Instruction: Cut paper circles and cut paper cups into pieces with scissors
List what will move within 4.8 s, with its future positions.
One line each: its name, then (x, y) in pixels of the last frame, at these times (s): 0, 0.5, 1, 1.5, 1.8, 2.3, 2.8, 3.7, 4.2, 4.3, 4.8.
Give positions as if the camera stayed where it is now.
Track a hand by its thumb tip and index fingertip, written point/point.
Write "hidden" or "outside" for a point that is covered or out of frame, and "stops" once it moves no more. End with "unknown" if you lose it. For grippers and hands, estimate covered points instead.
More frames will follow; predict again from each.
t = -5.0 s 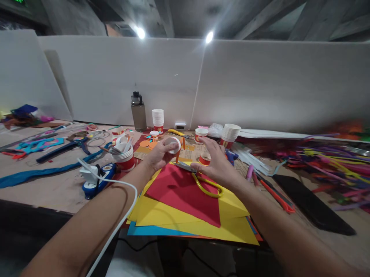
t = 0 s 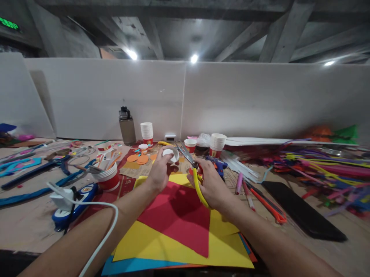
yellow-handled scissors: (195, 171) (191, 174) (199, 167) (204, 167) (204, 166) (197, 173) (194, 175) stops
white paper cup base: (171, 155) (174, 162) (185, 171) (191, 174) (191, 175) (174, 157) (175, 157) (176, 159) (175, 158) (175, 158) (177, 161)
left hand: (175, 154)/(173, 148) (176, 158)/(173, 153) (184, 165)/(179, 158) (192, 175)/(194, 165) (188, 170)/(192, 168) (171, 154)/(172, 151) (173, 156)/(172, 150) (173, 157)/(174, 152) (169, 155)/(173, 155) stops
right hand: (190, 174)/(192, 159) (186, 177)/(189, 163) (191, 170)/(193, 158) (193, 171)/(194, 161) (195, 168)/(196, 158) (191, 173)/(191, 164) (191, 177)/(190, 167) stops

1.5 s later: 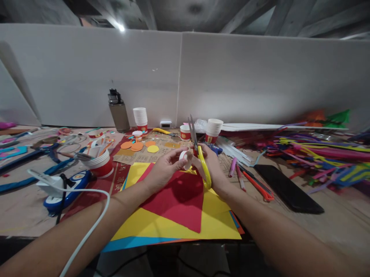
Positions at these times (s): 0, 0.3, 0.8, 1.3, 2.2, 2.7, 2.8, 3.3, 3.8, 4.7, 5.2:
yellow-handled scissors: (199, 152) (199, 151) (192, 158) (189, 160) stops
white paper cup base: (186, 159) (186, 160) (169, 142) (169, 142) (170, 144) (170, 143) (169, 143) (171, 146) (168, 145) stops
left hand: (187, 160)/(189, 150) (183, 155)/(187, 153) (165, 139)/(167, 136) (167, 140)/(166, 135) (167, 142)/(168, 137) (163, 139)/(167, 140) (162, 139)/(167, 141) (163, 138)/(169, 141) (159, 134)/(168, 139) stops
right hand: (188, 156)/(190, 146) (190, 153)/(192, 143) (186, 158)/(187, 149) (186, 162)/(185, 152) (187, 162)/(185, 153) (188, 161)/(186, 153) (188, 162)/(187, 153) (187, 162)/(187, 151) (189, 161)/(188, 153) stops

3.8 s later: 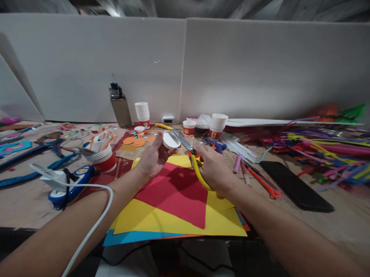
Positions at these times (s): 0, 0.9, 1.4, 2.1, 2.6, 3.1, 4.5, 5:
left hand: (163, 128)/(172, 134) (162, 128)/(174, 136) (161, 128)/(171, 136) (163, 128)/(174, 138) (166, 132)/(174, 140) (165, 129)/(174, 139) (162, 128)/(174, 136) (168, 133)/(178, 142)

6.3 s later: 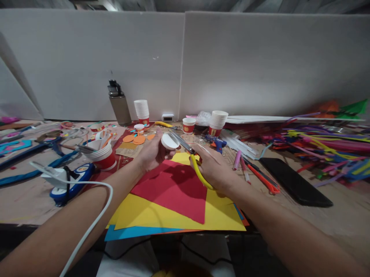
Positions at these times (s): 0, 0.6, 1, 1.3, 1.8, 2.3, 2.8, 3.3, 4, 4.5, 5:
yellow-handled scissors: (193, 157) (193, 157) (193, 158) (193, 158) (203, 150) (202, 149) (198, 153) (186, 176) stops
white paper cup base: (170, 141) (171, 144) (168, 143) (167, 144) (177, 141) (169, 134) (161, 132) (164, 134) (163, 149) stops
left hand: (161, 125)/(176, 137) (164, 128)/(177, 141) (162, 126)/(174, 143) (163, 126)/(173, 144) (179, 149)/(176, 135) (163, 130)/(171, 131) (154, 125)/(168, 131) (170, 138)/(166, 132) (170, 155)/(166, 145) (165, 145)/(164, 148) (167, 153)/(164, 146)
right hand: (192, 158)/(188, 149) (193, 157)/(188, 147) (194, 159)/(188, 150) (193, 160)/(190, 152) (194, 149)/(197, 153) (192, 148)/(194, 152) (192, 154)/(192, 155) (191, 178)/(185, 173) (195, 158)/(196, 162) (194, 186)/(197, 191) (189, 188)/(187, 190)

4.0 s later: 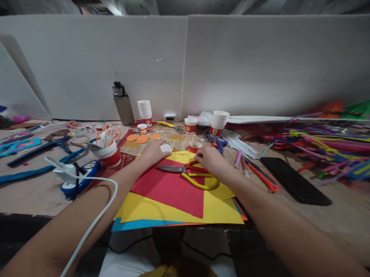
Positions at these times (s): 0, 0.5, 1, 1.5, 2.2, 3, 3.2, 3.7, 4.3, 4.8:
yellow-handled scissors: (188, 173) (188, 173) (188, 173) (188, 173) (188, 173) (188, 173) (188, 173) (188, 173) (188, 174) (203, 144)
white paper cup base: (166, 148) (168, 149) (166, 149) (164, 148) (158, 141) (159, 145) stops
red paper cup ring: (195, 147) (195, 147) (195, 147) (195, 148) (196, 145) (194, 146) (190, 149) (173, 137) (158, 126) (158, 128)
left hand: (172, 153)/(169, 144) (168, 144)/(166, 147) (169, 152)/(167, 145) (169, 151)/(165, 143) (164, 143)/(159, 138) (183, 153)/(181, 152) (187, 158)/(187, 152) (180, 142)/(178, 143) (157, 124)/(158, 128) (156, 125)/(155, 131)
right hand: (197, 157)/(197, 161) (195, 181)/(197, 186) (190, 184)/(189, 186) (199, 153)/(194, 146) (199, 150)/(198, 152) (195, 146)/(197, 155) (192, 148)/(194, 158) (191, 167)/(189, 156) (194, 178)/(187, 167) (201, 155)/(194, 133)

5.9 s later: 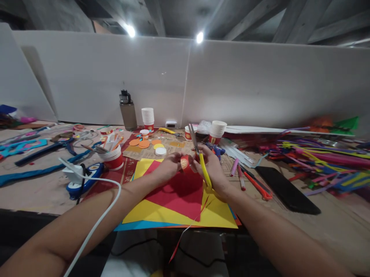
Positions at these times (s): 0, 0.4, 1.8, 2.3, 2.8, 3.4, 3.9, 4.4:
yellow-handled scissors: (201, 157) (202, 157) (194, 166) stops
red paper cup ring: (186, 162) (187, 164) (169, 147) (169, 147) (169, 146) (170, 149) (169, 148) (171, 151)
left hand: (193, 162)/(189, 161) (191, 164)/(186, 165) (171, 141)/(168, 138) (170, 141)/(168, 138) (174, 140)/(168, 140) (177, 145)/(171, 143) (178, 144)/(172, 143) (180, 147)/(176, 145)
right hand: (189, 162)/(192, 150) (189, 161)/(191, 151) (190, 166)/(190, 165) (189, 165)/(190, 164) (190, 165)/(190, 165) (191, 166)/(190, 159) (193, 166)/(192, 166) (191, 166)/(189, 157)

